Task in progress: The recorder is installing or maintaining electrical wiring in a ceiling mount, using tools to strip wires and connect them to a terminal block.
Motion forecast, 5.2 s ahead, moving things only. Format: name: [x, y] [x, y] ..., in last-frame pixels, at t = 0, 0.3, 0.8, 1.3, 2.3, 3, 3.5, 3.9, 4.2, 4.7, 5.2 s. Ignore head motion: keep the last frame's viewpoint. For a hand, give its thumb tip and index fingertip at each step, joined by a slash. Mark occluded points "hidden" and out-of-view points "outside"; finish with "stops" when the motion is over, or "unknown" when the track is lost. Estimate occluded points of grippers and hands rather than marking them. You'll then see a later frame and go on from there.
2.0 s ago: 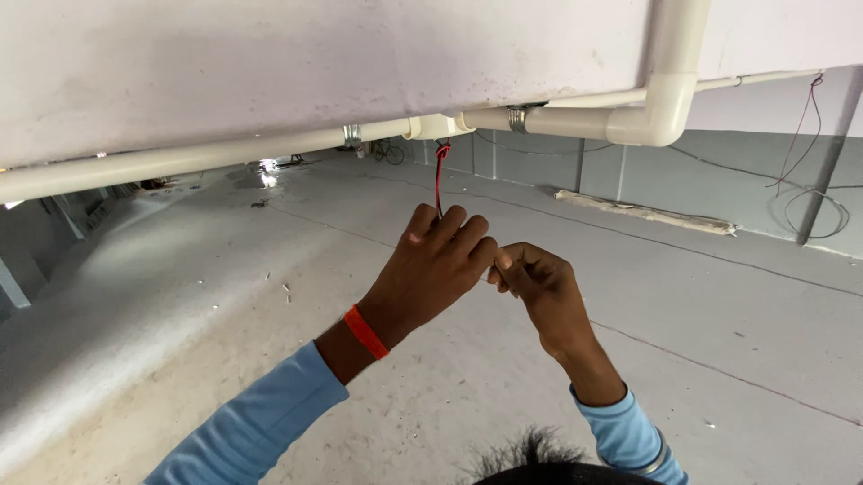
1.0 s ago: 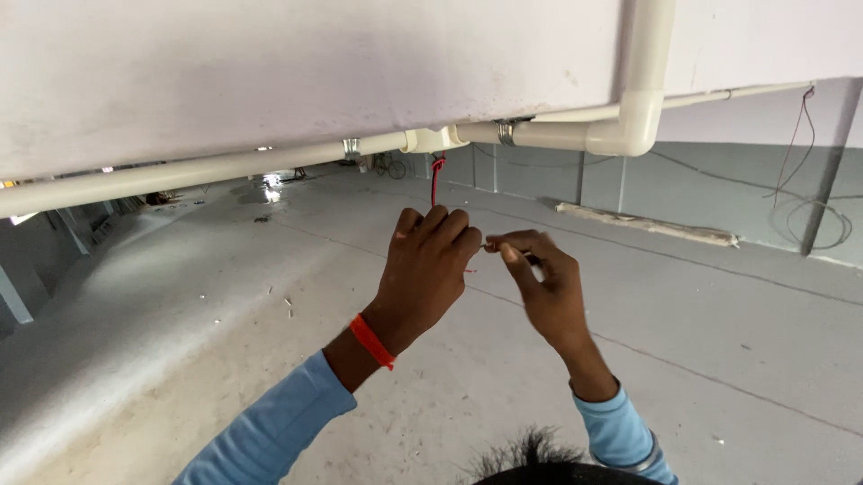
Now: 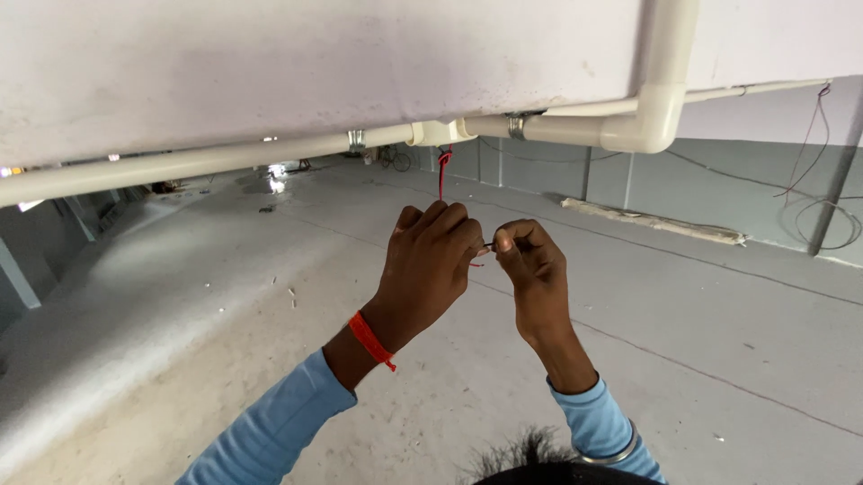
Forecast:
black wire: [487, 245] [470, 240] hidden hidden hidden hidden hidden hidden hidden hidden [483, 380]
red wire: [441, 191] [508, 306] stops
left hand: [476, 244]/[470, 250] [471, 288]/[466, 263] outside outside outside outside outside outside outside outside outside
right hand: [501, 239]/[497, 241] [512, 252]/[510, 255] [572, 318]/[562, 325] outside outside outside outside outside outside outside outside

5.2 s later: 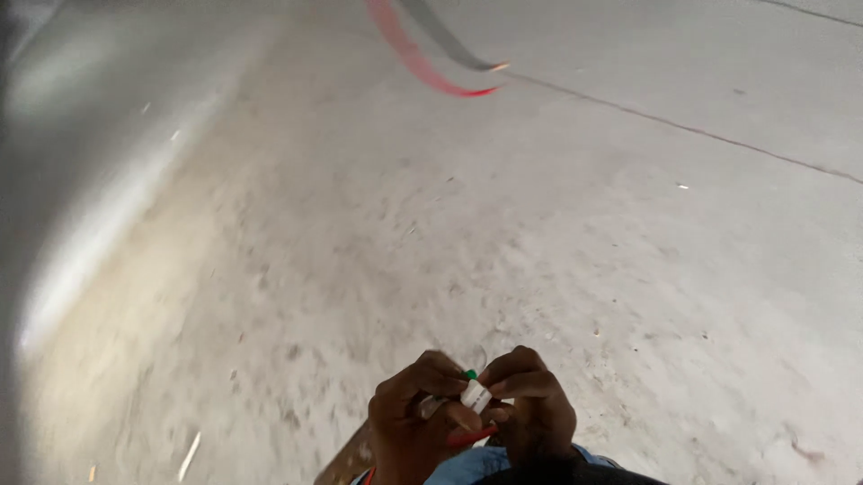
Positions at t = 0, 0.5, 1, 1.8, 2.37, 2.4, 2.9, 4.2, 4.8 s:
black wire: [434, 30] [434, 30] [434, 30] [434, 30] [434, 30] [434, 30] [504, 19] outside [482, 6]
small white terminal block: [476, 396] [471, 383] [486, 344] [483, 305] [456, 275] [456, 275] [451, 238] [489, 93] [474, 101]
left hand: [475, 401]/[455, 389] [465, 388]/[462, 373] [490, 360]/[481, 338] [477, 318]/[484, 318] [448, 287]/[457, 284] [447, 288]/[457, 284] [451, 270]/[457, 263] [474, 122]/[479, 113] [465, 131]/[470, 120]
right hand: [489, 400]/[498, 389] [484, 405]/[493, 387] [490, 365]/[496, 345] [483, 314]/[479, 291] [546, 126]/[546, 103] [537, 129]/[535, 106] [611, 55]/[616, 45] [521, 97]/[532, 78] [502, 120]/[518, 93]

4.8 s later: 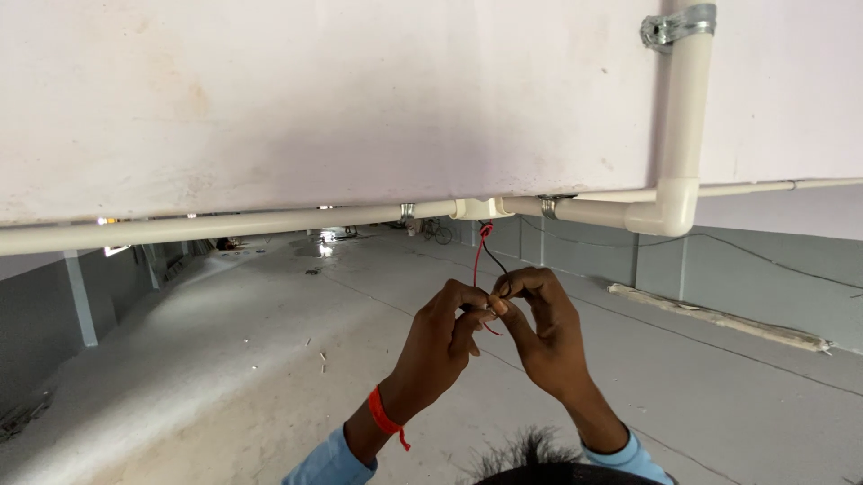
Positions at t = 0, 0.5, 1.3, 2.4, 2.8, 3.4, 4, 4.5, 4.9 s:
black wire: [498, 263] [491, 265] [482, 274] [478, 278] [474, 287] [479, 282] stops
red wire: [475, 272] [475, 272] [475, 272] [475, 272] [475, 272] [489, 283] stops
small white terminal block: [485, 309] [482, 315] [483, 319] [472, 327] [450, 326] [458, 326] stops
left hand: [475, 311]/[479, 306] [474, 313]/[478, 307] [480, 315]/[477, 313] [468, 322]/[471, 317] [457, 333]/[458, 319] [458, 329]/[466, 324] [462, 334]/[468, 327] [470, 336]/[474, 327] [468, 330]/[473, 322]
right hand: [496, 305]/[505, 290] [491, 307]/[498, 296] [490, 309]/[492, 300] [487, 319]/[483, 313] [481, 329]/[481, 319] [490, 331]/[490, 324] [480, 335]/[484, 325] stops

